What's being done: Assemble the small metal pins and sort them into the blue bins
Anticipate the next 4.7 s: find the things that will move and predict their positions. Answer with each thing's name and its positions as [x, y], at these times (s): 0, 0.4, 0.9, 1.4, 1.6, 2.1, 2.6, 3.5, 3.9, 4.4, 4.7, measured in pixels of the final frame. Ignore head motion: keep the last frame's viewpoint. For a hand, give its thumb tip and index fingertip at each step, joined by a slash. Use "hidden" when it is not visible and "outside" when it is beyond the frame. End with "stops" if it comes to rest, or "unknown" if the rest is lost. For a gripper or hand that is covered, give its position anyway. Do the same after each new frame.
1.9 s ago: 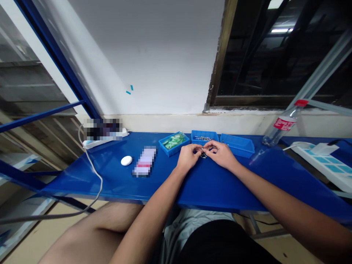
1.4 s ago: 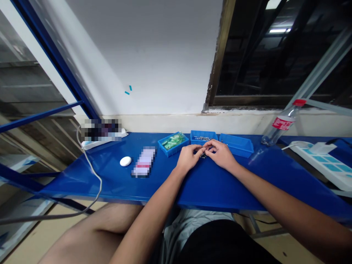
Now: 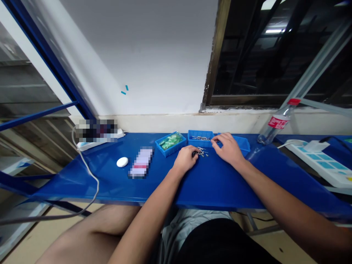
small metal pin: hidden hidden [198, 150] [201, 148] [201, 150] [200, 150] [201, 148] [201, 147] [202, 147] [216, 140] hidden
left hand: [197, 155]/[201, 153] [192, 154]/[198, 150] [196, 149]/[201, 138] [203, 149]/[203, 140] [203, 150]/[202, 146] [198, 153]/[202, 148] [200, 149]/[198, 141] [199, 150]/[199, 144] [201, 149]/[198, 143] [201, 154]/[201, 151] [199, 156]/[200, 153]
right hand: [213, 141]/[212, 143] [203, 149]/[201, 150] [201, 151]/[200, 150] [203, 152]/[200, 147] [203, 151]/[201, 149] [201, 150]/[202, 149] [202, 150]/[200, 147] [202, 149]/[203, 145] [203, 149]/[203, 145] [217, 141]/[216, 140] [218, 140]/[219, 142]

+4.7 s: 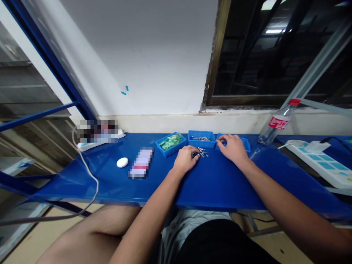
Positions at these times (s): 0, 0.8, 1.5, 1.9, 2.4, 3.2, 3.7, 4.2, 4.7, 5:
left hand: [199, 156]/[201, 153] [199, 149]/[197, 143] [203, 148]/[202, 146] [204, 149]/[204, 149] [198, 144]/[198, 143] [200, 151]/[200, 142] [203, 150]/[204, 150] [200, 151]/[203, 149] [200, 149]/[200, 144] [201, 149]/[200, 144]
right hand: [218, 141]/[219, 142] [201, 152]/[199, 148] [206, 147]/[203, 144] [205, 150]/[202, 149] [205, 148]/[200, 147] [203, 151]/[200, 147] stops

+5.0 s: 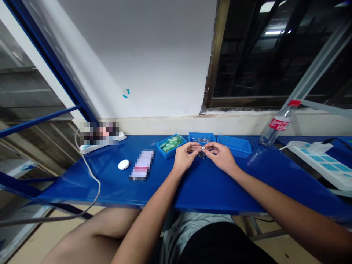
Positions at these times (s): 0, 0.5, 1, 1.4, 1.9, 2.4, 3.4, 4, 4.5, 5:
left hand: [201, 150]/[200, 146] [202, 150]/[203, 148] [202, 152]/[204, 150] [203, 162]/[205, 157] [197, 145]/[200, 146] [194, 143]/[197, 144] [202, 151]/[204, 150] [198, 153]/[198, 148] [199, 154]/[201, 146] [200, 152]/[201, 146]
right hand: [204, 150]/[204, 149] [206, 150]/[205, 149] [210, 145]/[210, 145] [220, 143]/[222, 142] [203, 154]/[199, 153] [193, 169]/[184, 170] [203, 152]/[203, 150] stops

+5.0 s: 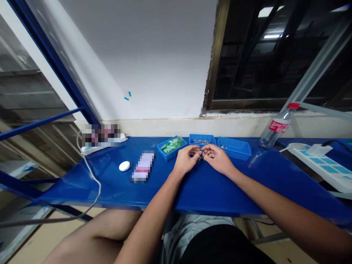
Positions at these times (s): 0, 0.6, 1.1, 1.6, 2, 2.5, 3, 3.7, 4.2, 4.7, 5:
small metal pin: [201, 151] [200, 153] [200, 153] [201, 152] [201, 153] [201, 153] [200, 152] [201, 151] [203, 152] [220, 146] hidden
right hand: [203, 155]/[202, 152] [202, 153]/[202, 153] [201, 156]/[202, 153] [202, 155]/[201, 154] [202, 155]/[203, 154] [203, 156]/[202, 154] [201, 154]/[203, 153] [202, 153]/[203, 152] [204, 153]/[203, 152] [221, 146]/[221, 148] [216, 146]/[217, 145]

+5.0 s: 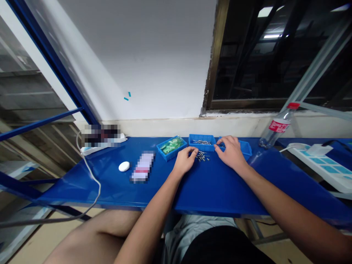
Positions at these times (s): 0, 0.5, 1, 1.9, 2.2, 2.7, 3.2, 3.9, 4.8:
left hand: [198, 150]/[199, 151] [192, 144]/[196, 149] [195, 146]/[198, 151] [192, 144]/[197, 148] [189, 142]/[195, 148] [200, 155]/[202, 153] [203, 154]/[205, 158] [201, 156]/[203, 155] [201, 155]/[203, 155]
right hand: [216, 146]/[217, 145] [197, 167]/[188, 164] [210, 146]/[206, 142] [219, 144]/[217, 143] [204, 156]/[200, 157] [202, 154]/[204, 152] [205, 155]/[202, 153] stops

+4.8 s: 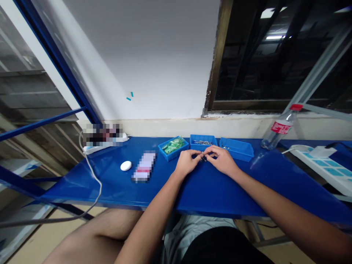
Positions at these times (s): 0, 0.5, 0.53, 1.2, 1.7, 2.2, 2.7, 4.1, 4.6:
small metal pin: [203, 153] [203, 153] [203, 153] [203, 153] [204, 152] [223, 144] hidden hidden hidden
left hand: [203, 155]/[204, 155] [201, 156]/[204, 152] [201, 155]/[204, 152] [201, 157]/[204, 155] [203, 154]/[203, 151] [196, 147]/[198, 146] [192, 144]/[196, 146] [202, 156]/[203, 150] [205, 154]/[206, 155]
right hand: [205, 155]/[204, 155] [204, 157]/[204, 154] [204, 157]/[204, 153] [204, 154]/[204, 154] [205, 154]/[207, 150] [224, 145]/[221, 144] [209, 160]/[207, 159] [206, 157]/[204, 154] [208, 154]/[205, 152]

